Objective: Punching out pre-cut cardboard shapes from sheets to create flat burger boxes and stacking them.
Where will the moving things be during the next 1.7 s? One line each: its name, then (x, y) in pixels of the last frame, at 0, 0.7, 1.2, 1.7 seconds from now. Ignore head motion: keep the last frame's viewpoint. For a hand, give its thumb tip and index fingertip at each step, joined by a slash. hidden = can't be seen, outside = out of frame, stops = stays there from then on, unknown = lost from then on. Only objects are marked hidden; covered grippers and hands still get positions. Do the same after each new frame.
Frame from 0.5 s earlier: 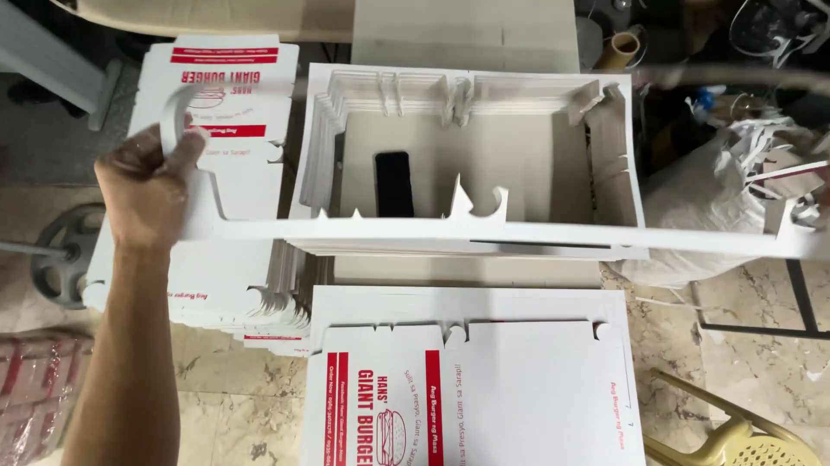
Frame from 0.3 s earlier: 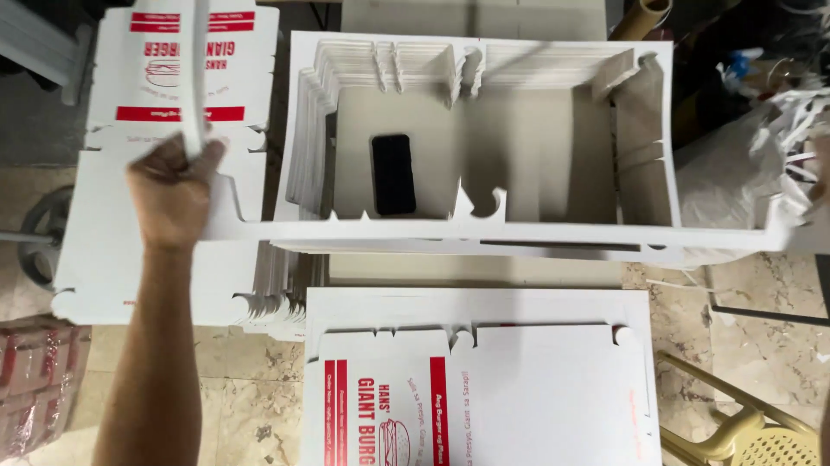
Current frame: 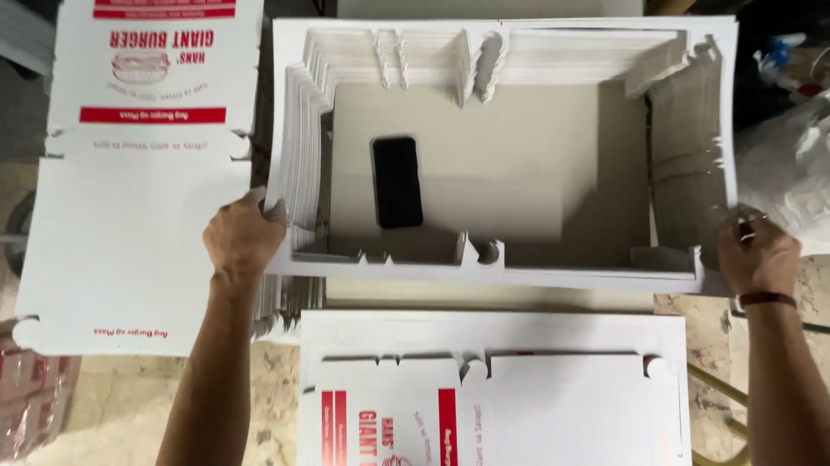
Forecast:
left hand: (278, 199)/(266, 200) (335, 286)/(326, 206) (317, 283)/(323, 257) (281, 204)/(264, 185)
right hand: (720, 207)/(721, 211) (658, 283)/(675, 217) (659, 302)/(653, 260) (712, 234)/(734, 228)

